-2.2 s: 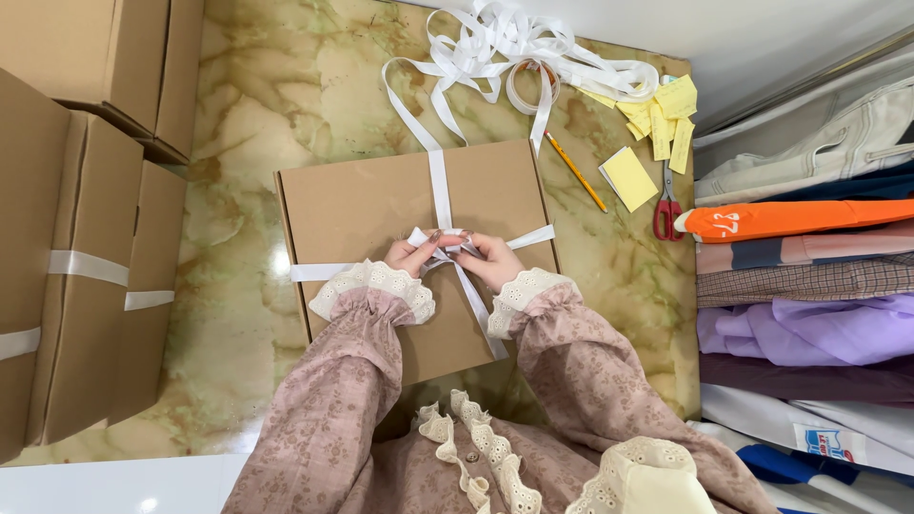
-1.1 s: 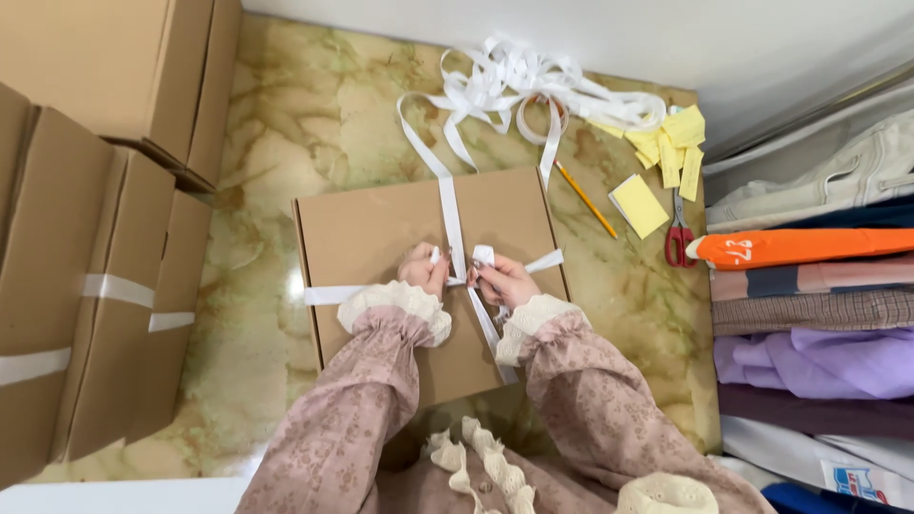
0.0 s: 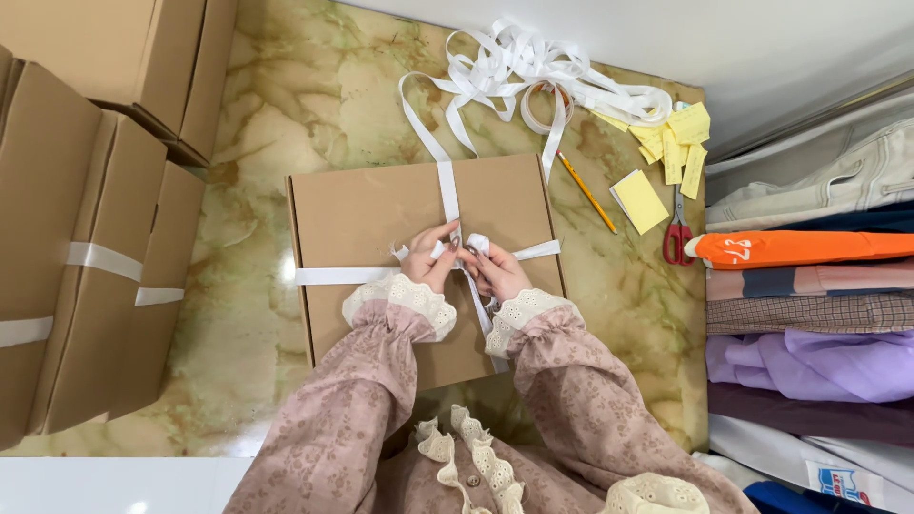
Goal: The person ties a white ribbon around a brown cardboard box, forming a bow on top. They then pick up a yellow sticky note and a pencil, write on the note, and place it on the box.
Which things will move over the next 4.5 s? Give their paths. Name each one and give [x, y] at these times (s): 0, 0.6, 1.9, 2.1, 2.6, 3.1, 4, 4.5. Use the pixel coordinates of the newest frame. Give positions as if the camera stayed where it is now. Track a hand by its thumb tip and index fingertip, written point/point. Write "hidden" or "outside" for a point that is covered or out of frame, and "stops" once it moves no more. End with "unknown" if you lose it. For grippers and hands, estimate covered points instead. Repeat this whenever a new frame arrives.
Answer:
left hand: [456, 243]/[469, 254] [469, 252]/[476, 248] [468, 253]/[479, 247] [464, 257]/[466, 253] [458, 257]/[452, 263] [458, 265]/[454, 270] [463, 282]/[457, 268] [456, 279]/[448, 279]
right hand: [476, 251]/[466, 258] [465, 258]/[462, 268] [467, 257]/[464, 265] [464, 258]/[463, 269] [470, 270]/[472, 253] [467, 271]/[473, 262] [473, 259]/[473, 257] [472, 257]/[471, 256]

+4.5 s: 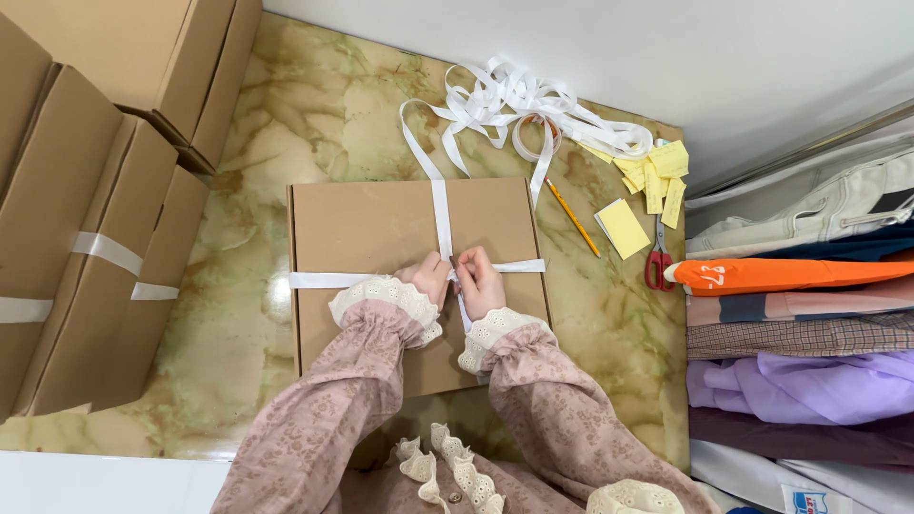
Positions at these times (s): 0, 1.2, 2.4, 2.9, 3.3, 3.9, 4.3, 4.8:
left hand: [443, 283]/[436, 283] [442, 288]/[439, 293] [453, 283]/[448, 293] [455, 277]/[443, 295] [456, 279]/[445, 296] [456, 275]/[442, 297] [454, 270]/[447, 298] [441, 272]/[442, 282]
right hand: [460, 266]/[459, 265] [453, 262]/[454, 261] [471, 247]/[472, 240] [479, 261]/[481, 255] [456, 308]/[463, 293] [451, 310]/[461, 302] [456, 309]/[461, 307] [467, 305]/[472, 306]

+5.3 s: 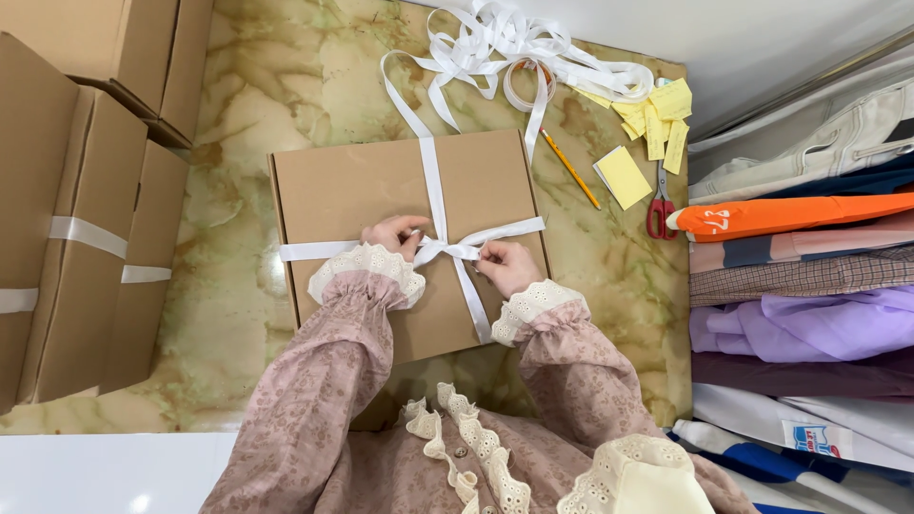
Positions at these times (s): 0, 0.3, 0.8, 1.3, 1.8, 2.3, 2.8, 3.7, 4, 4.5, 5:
left hand: [419, 236]/[426, 224] [410, 237]/[420, 223] [403, 218]/[403, 203] [429, 249]/[425, 217] [481, 248]/[472, 205] [491, 240]/[486, 198] stops
right hand: [477, 267]/[480, 269] [485, 264]/[485, 268] [491, 261]/[491, 264] [507, 251]/[507, 250] [528, 270]/[541, 243] [607, 200]/[621, 183] [594, 186]/[608, 166] [602, 171]/[631, 168] [602, 171]/[639, 166] [606, 172]/[639, 153] [618, 174]/[632, 152]

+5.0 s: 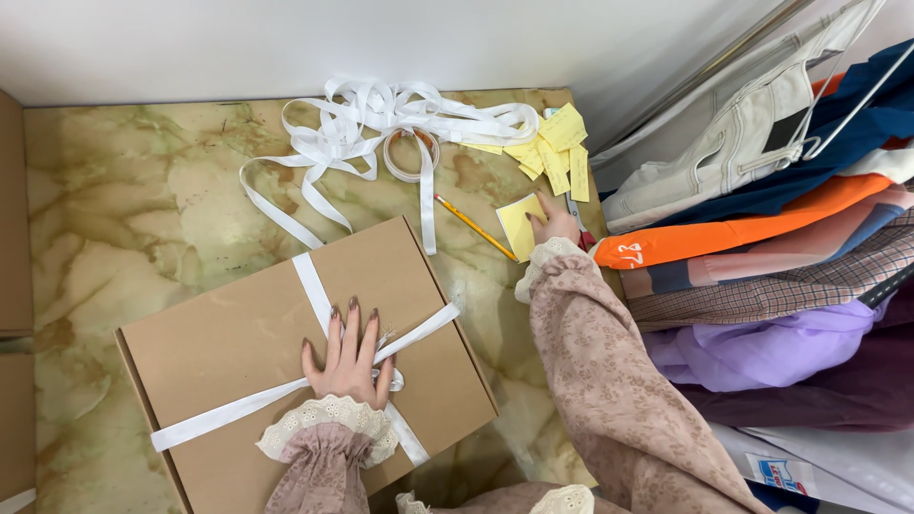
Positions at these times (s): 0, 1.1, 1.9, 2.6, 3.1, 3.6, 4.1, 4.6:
yellow sticky note pad: [523, 226] [541, 232] [383, 407] [304, 472] [299, 453] [267, 498] [249, 506] [241, 511]
yellow pencil: [476, 228] [476, 228] [476, 228] [483, 210] [557, 250] [347, 400] [324, 400] [322, 404]
left hand: [391, 356]/[378, 313] [393, 362]/[371, 319] [378, 420]/[382, 446] [284, 478]/[279, 495] [261, 464]/[244, 463] outside/[234, 488] [273, 510]/[215, 477] [264, 512]/[202, 481]
right hand: [530, 219]/[537, 194] [552, 214]/[560, 207] [441, 325]/[445, 320] [495, 240]/[500, 239] [520, 257]/[531, 257] [291, 407]/[279, 415] [247, 415]/[258, 434] [248, 418]/[258, 427]

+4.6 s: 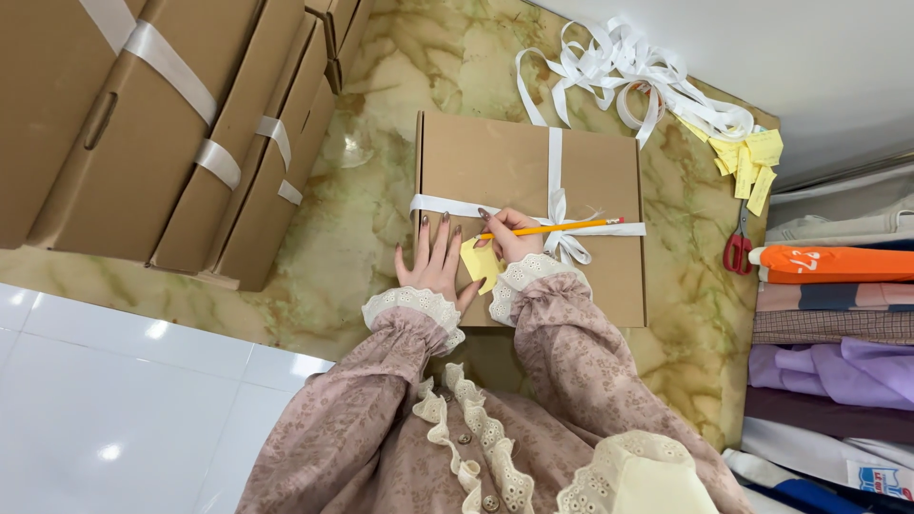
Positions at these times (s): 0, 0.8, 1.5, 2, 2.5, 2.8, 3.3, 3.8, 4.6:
yellow sticky note pad: [483, 264] [500, 246] stops
yellow pencil: [551, 228] [539, 243] [529, 247] [530, 241] stops
right hand: [484, 216]/[485, 228] [468, 231]/[476, 245] [460, 231]/[474, 248] [461, 230]/[474, 248] [463, 231]/[476, 248] [463, 230]/[477, 248] [468, 228]/[479, 248] stops

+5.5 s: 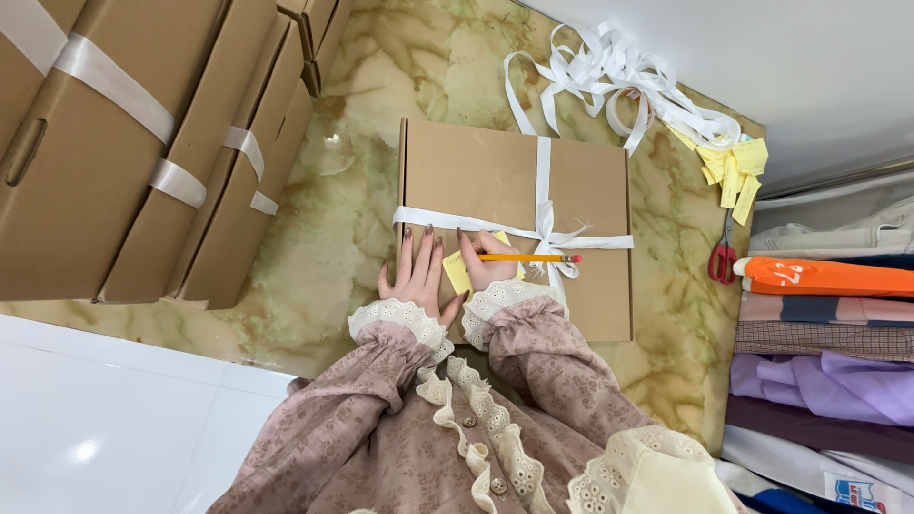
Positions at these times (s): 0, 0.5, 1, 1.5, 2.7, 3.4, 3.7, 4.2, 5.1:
yellow pencil: [527, 257] [542, 242] [536, 257] stops
right hand: [461, 234]/[470, 259] [474, 223]/[481, 248] [469, 231]/[471, 233] [469, 230]/[471, 249] [463, 234]/[474, 256] [471, 231]/[478, 254] stops

